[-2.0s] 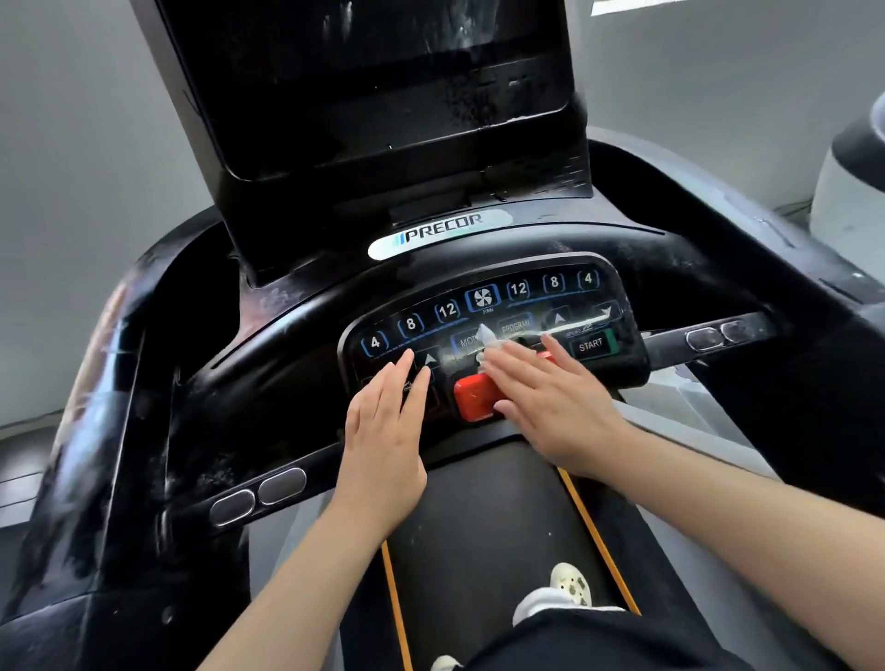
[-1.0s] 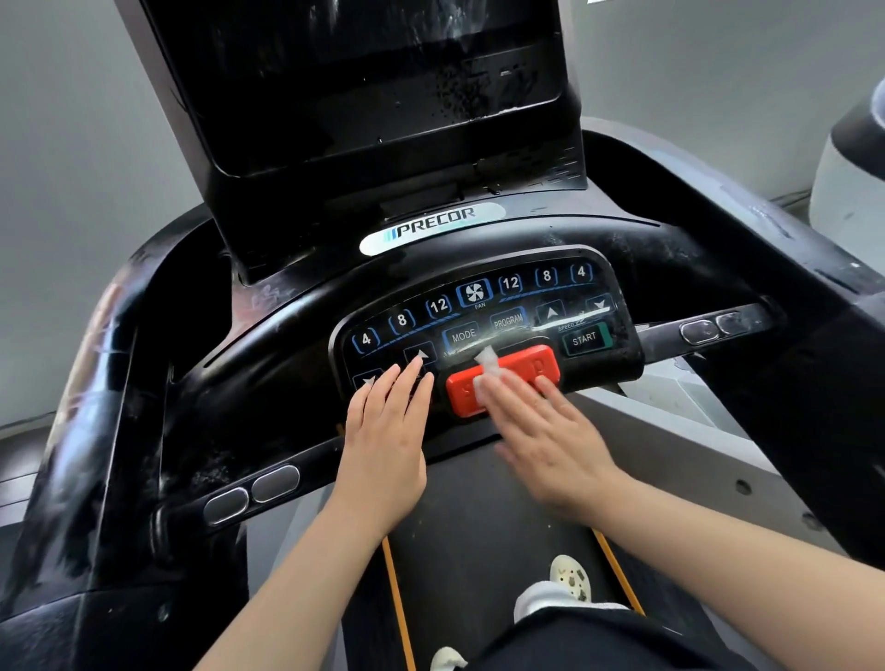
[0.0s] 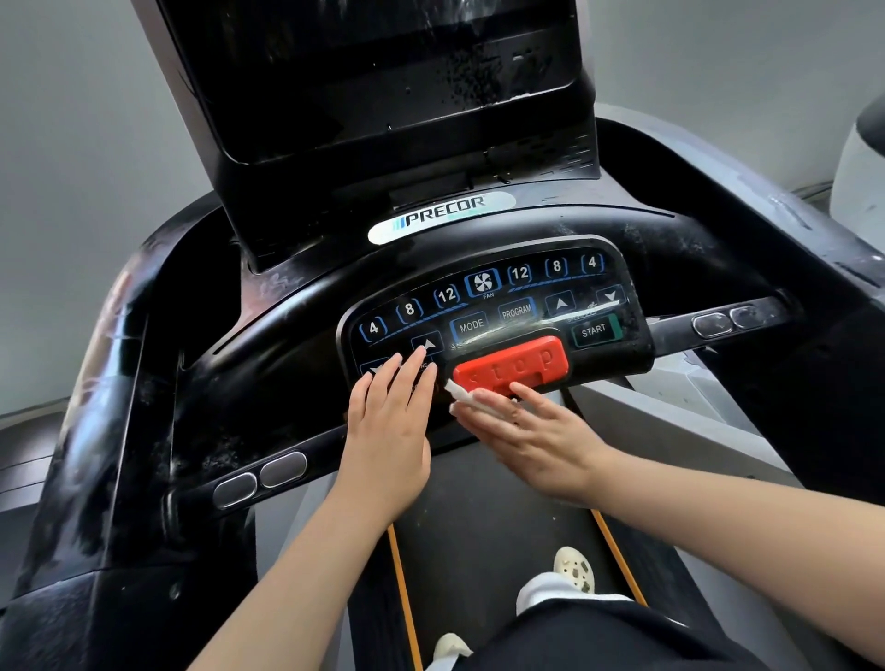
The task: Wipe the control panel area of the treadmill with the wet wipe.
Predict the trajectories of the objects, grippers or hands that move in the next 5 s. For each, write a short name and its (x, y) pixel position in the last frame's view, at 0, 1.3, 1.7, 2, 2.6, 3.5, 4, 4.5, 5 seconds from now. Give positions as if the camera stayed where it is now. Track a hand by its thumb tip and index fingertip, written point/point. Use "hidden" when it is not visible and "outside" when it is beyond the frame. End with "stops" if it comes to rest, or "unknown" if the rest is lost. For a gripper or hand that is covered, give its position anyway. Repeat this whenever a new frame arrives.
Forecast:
white wet wipe: (459, 393) (554, 284) (570, 253) (620, 269) (511, 227) (641, 276) (654, 316) (610, 339) (632, 316)
left hand: (406, 445)/(423, 369) (501, 397)/(490, 350) (501, 403)/(488, 353) (500, 394)/(488, 356) (509, 347)/(497, 334) (565, 354)/(553, 335) (568, 357)/(557, 340) (555, 364)/(546, 343) (549, 371)/(542, 342)
right hand: (499, 436)/(460, 402) (560, 339)/(541, 296) (559, 307)/(556, 272) (608, 320)/(605, 280) (512, 274)/(497, 231) (610, 326)/(630, 282) (624, 361)/(640, 323) (598, 401)/(606, 347) (633, 362)/(627, 320)

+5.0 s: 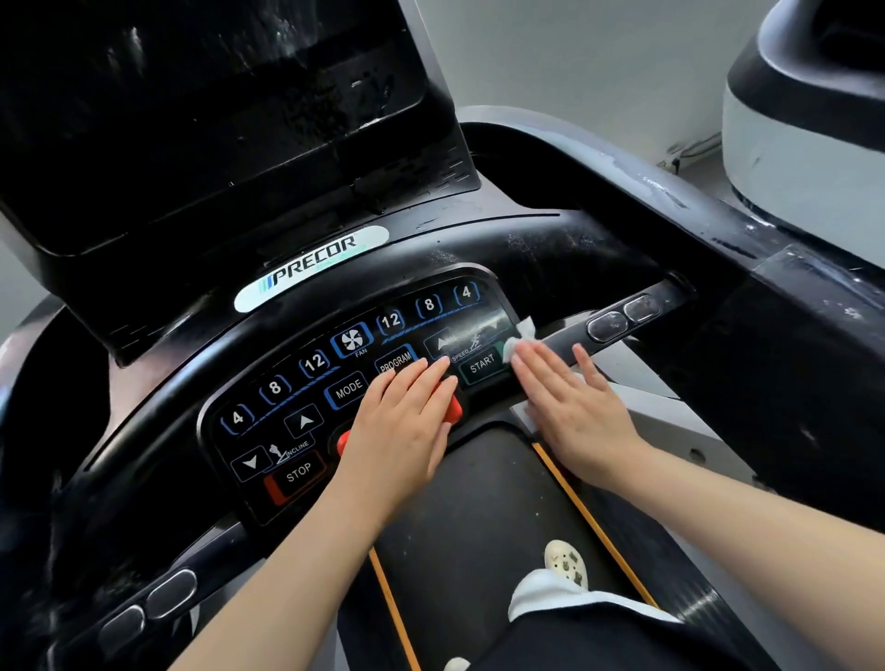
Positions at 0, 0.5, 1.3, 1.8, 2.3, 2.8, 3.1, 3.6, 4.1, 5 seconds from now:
white wet wipe: (520, 339) (516, 350) (497, 399) (542, 337) (549, 324) (565, 332) (597, 307) (627, 292) (653, 284) (650, 304)
left hand: (442, 420)/(437, 383) (412, 434)/(429, 390) (413, 485)/(425, 411) (503, 448)/(518, 376) (551, 386)/(553, 345) (579, 334)/(550, 347) (623, 324)/(604, 329) (649, 328)/(644, 319) (664, 315)/(656, 304) (632, 338)/(652, 310)
right hand: (529, 388)/(517, 343) (577, 380)/(515, 355) (558, 371)/(506, 390) (566, 394)/(539, 343) (597, 376)/(562, 322) (625, 386)/(608, 323) (651, 374)/(629, 314) (710, 349)/(711, 302) (707, 351)/(706, 295) (710, 357)/(712, 316)

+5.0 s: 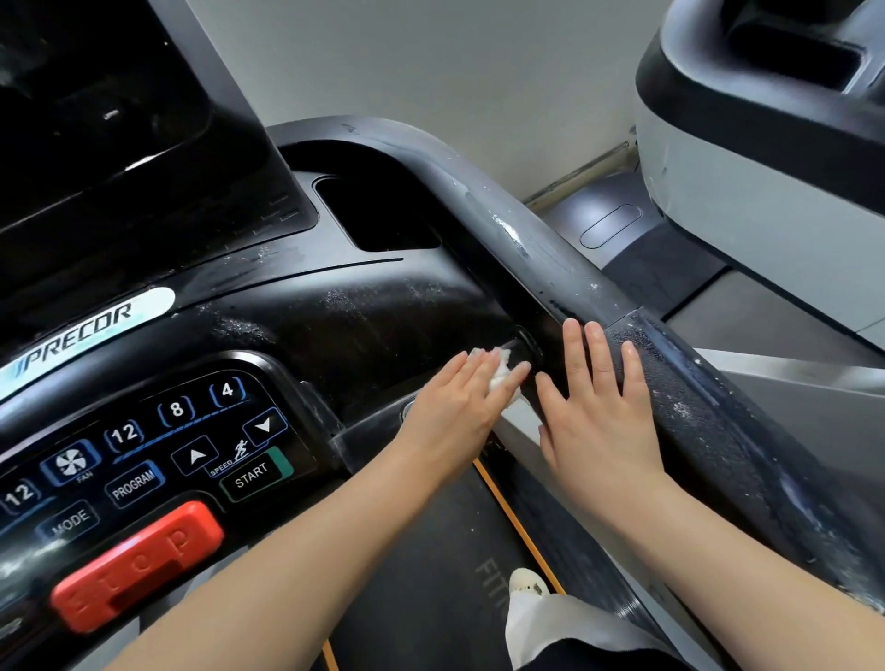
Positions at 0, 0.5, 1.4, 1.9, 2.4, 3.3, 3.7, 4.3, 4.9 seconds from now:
white wet wipe: (498, 367) (514, 353) (399, 417) (396, 425) (522, 351) (470, 307) (404, 283) (436, 258) (323, 275)
left hand: (475, 408)/(501, 373) (493, 359)/(495, 338) (361, 421)/(365, 442) (374, 455)/(396, 412) (513, 384)/(526, 363) (444, 318)/(445, 310) (380, 289)/(396, 273) (275, 355)/(300, 302) (302, 325)/(330, 267)
right hand: (559, 431)/(561, 384) (550, 429)/(555, 381) (491, 472)/(487, 387) (526, 424)/(518, 362) (555, 424)/(562, 363) (483, 400)/(479, 339) (438, 356)/(441, 296) (415, 285)/(444, 251) (296, 334)/(307, 280)

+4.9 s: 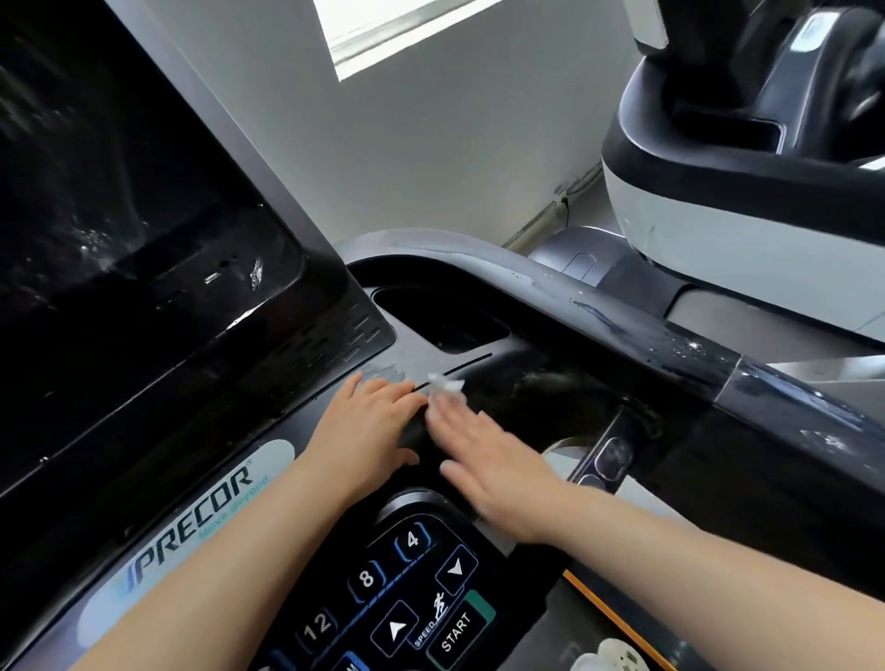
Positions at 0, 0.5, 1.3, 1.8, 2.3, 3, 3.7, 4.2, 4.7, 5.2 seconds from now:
white wet wipe: (445, 389) (497, 371) (534, 348) (525, 335) (543, 396) (521, 348) (563, 378) (561, 404) (525, 420) (501, 447)
left hand: (428, 444)/(439, 379) (428, 445)/(436, 386) (427, 446)/(435, 387) (428, 445)/(434, 388) (430, 450)/(435, 392) (504, 408)/(540, 358) (520, 455)/(543, 393) (541, 452)/(576, 405) (511, 467)/(534, 437) (481, 485)/(486, 468)
right hand: (437, 456)/(426, 397) (474, 428)/(487, 374) (499, 385)/(525, 340) (515, 370)/(535, 332) (471, 405)/(522, 384) (548, 410)/(531, 390) (594, 433)/(606, 428) (600, 421)/(597, 428) (604, 427)/(598, 428) (602, 438)/(592, 436)

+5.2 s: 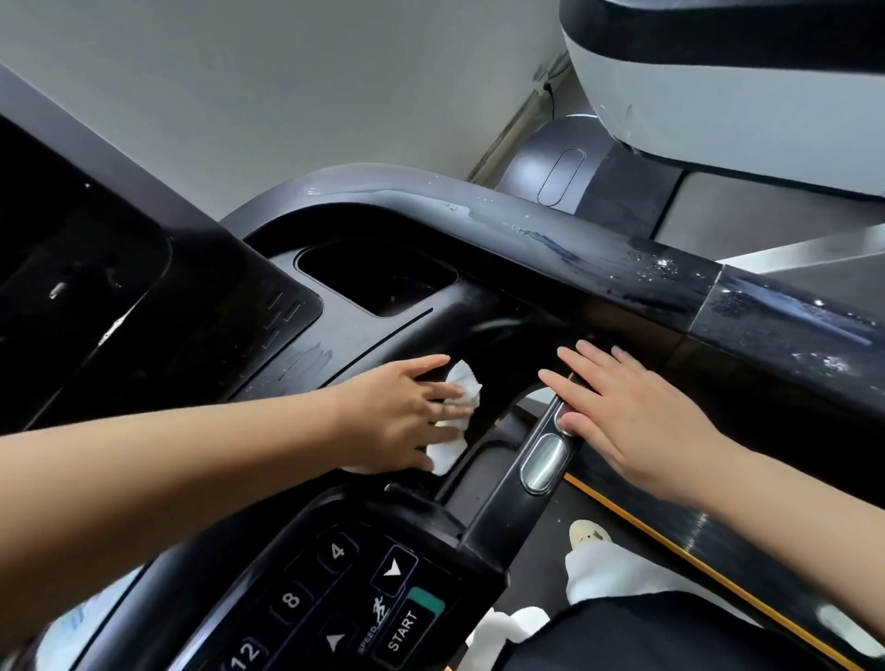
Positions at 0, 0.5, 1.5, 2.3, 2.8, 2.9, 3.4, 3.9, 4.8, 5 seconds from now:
white wet wipe: (456, 411) (478, 415) (444, 457) (350, 433) (296, 470) (275, 481) (296, 455) (229, 467) (231, 423) (299, 384)
left hand: (433, 460)/(446, 433) (445, 458)/(471, 427) (411, 455)/(446, 475) (307, 489)/(333, 477) (235, 505)/(298, 489) (226, 523)/(288, 503) (283, 506)/(343, 466) (221, 489)/(246, 429) (196, 525)/(170, 461) (207, 520)/(177, 448)
right hand: (559, 391)/(559, 382) (561, 396)/(561, 380) (557, 404)/(558, 375) (436, 443)/(434, 417) (420, 422)/(428, 398) (412, 427)/(419, 402) (356, 445)/(344, 406) (261, 473)/(235, 455) (257, 441)/(217, 430) (343, 400)/(281, 387)

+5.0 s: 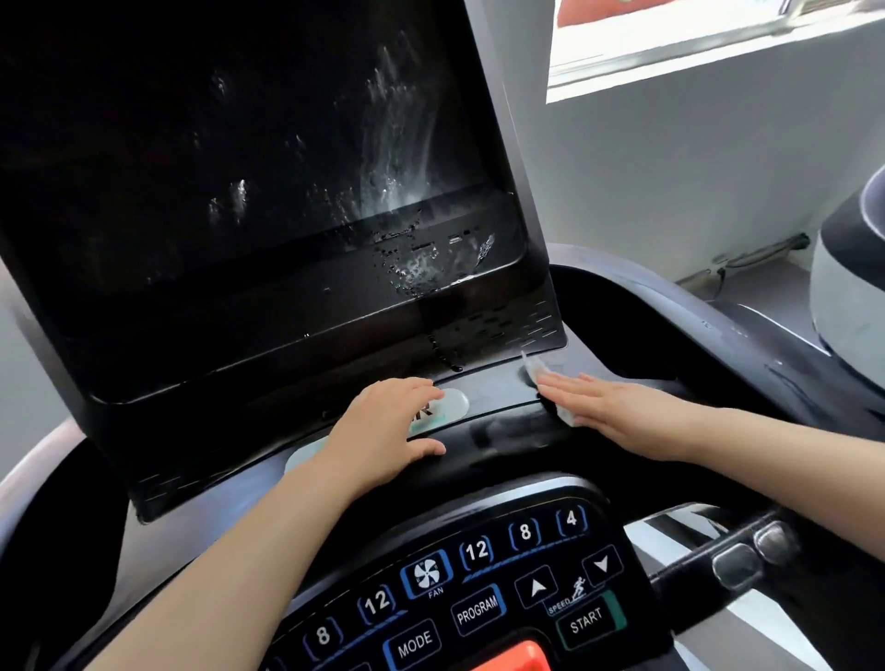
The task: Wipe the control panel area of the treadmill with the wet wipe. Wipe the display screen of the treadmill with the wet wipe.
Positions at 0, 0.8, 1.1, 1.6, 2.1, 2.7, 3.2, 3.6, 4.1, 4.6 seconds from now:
white wet wipe: (546, 385) (332, 485) (358, 477) (312, 497) (361, 488) (493, 414) (540, 429) (529, 422) (538, 380) (569, 357)
left hand: (451, 439)/(451, 378) (318, 493)/(323, 448) (246, 536)/(272, 476) (190, 534)/(244, 465) (298, 469)/(346, 416) (425, 415)/(477, 377) (513, 424)/(512, 348) (509, 428)/(511, 348) (505, 433)/(503, 358) (503, 434)/(502, 359)
right hand: (570, 416)/(535, 379) (400, 483)/(344, 517) (419, 485)/(370, 491) (380, 505)/(336, 537) (431, 471)/(385, 507) (542, 447)/(492, 433) (553, 442)/(529, 393) (544, 447)/(520, 399) (544, 393)/(526, 356) (569, 370)/(560, 333)

